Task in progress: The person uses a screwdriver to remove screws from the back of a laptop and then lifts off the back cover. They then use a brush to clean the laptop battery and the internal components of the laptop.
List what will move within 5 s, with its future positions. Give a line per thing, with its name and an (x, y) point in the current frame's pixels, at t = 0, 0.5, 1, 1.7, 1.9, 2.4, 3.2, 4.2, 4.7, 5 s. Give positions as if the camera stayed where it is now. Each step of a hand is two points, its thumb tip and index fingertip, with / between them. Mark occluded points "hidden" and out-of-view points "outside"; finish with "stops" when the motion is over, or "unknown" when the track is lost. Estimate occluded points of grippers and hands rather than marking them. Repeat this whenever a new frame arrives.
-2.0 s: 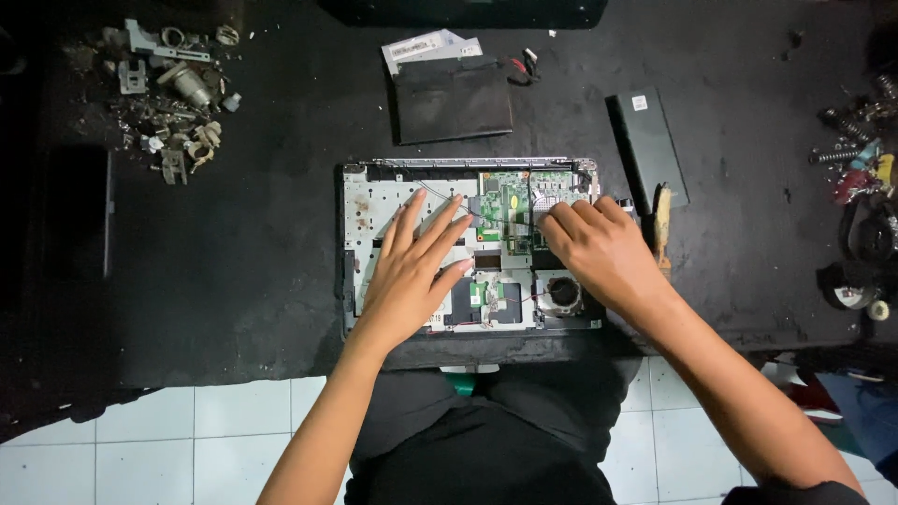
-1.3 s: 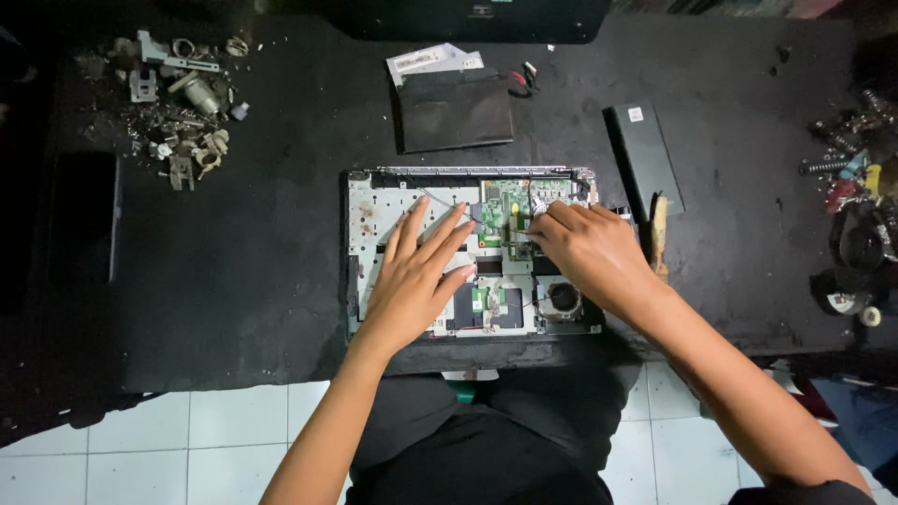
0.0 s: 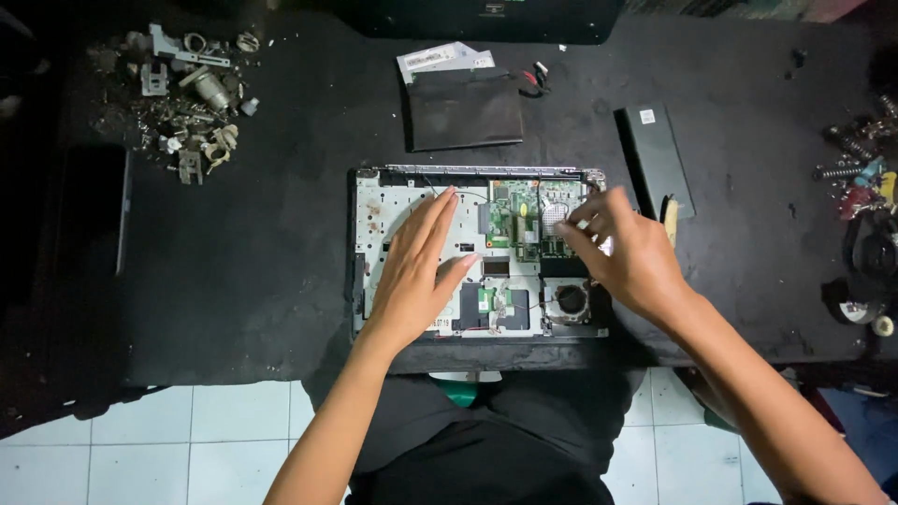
right hand: (565, 236)/(579, 215) (564, 261)/(553, 260) (575, 251)/(537, 240) (586, 235)/(570, 230) (595, 245)/(579, 241) (576, 247)/(552, 241) (586, 254)/(547, 244) (560, 260)/(548, 259) (557, 264)/(543, 253) (565, 260)/(551, 256)

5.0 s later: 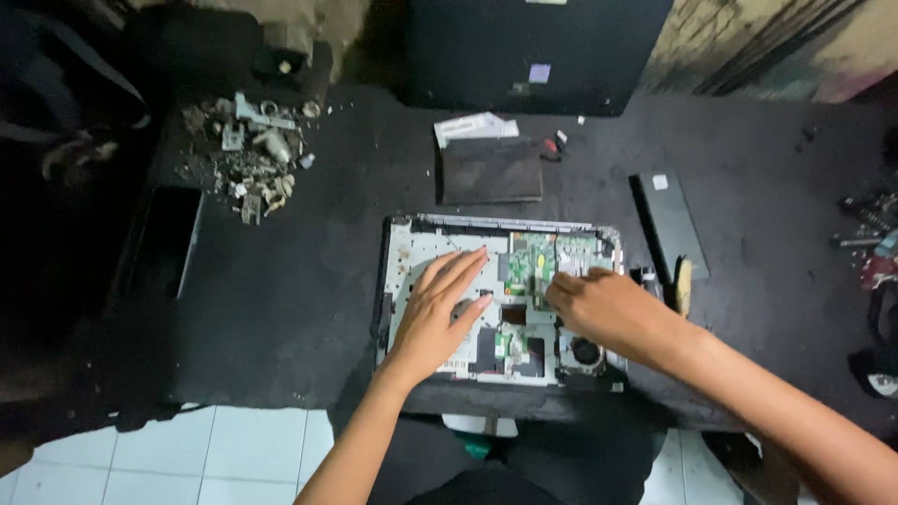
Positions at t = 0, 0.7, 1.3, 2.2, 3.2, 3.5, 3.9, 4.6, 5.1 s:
thin gray wire: (497, 256) (497, 255) (498, 255) hidden (482, 180) stops
left hand: (489, 296)/(488, 256) (487, 296)/(486, 256) (488, 296)/(486, 256) (483, 299)/(485, 263) (499, 311)/(505, 270) (499, 310)/(505, 271) (501, 312)/(508, 274) (498, 304)/(504, 271) (611, 357)/(604, 317)
right hand: (577, 309)/(564, 304) (579, 313)/(566, 305) (588, 320)/(570, 309) (637, 166)/(643, 87) (685, 305)/(707, 292) (666, 306)/(707, 282) (658, 302)/(686, 308) (641, 319)/(643, 315) (624, 327)/(619, 322)

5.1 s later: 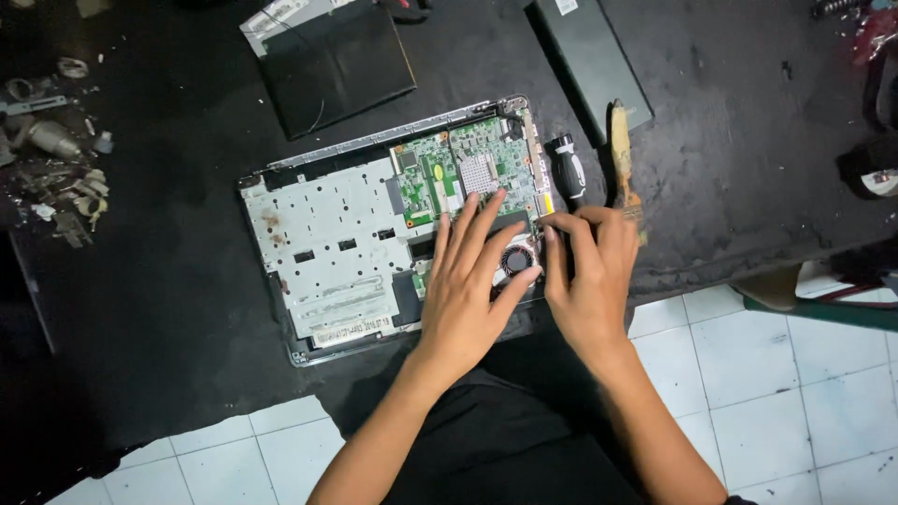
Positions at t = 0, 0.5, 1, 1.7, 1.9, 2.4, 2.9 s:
left hand: (541, 273)/(525, 226) (549, 280)/(533, 226) (550, 279)/(532, 223) (551, 282)/(530, 223) (552, 282)/(529, 223) (552, 283)/(529, 227) (511, 259)/(509, 254)
right hand: (554, 228)/(546, 225) (550, 228)/(543, 225) (551, 226)/(541, 222) (552, 230)/(539, 223) (551, 231)/(539, 222) (552, 230)/(540, 223) (566, 183)/(603, 174)

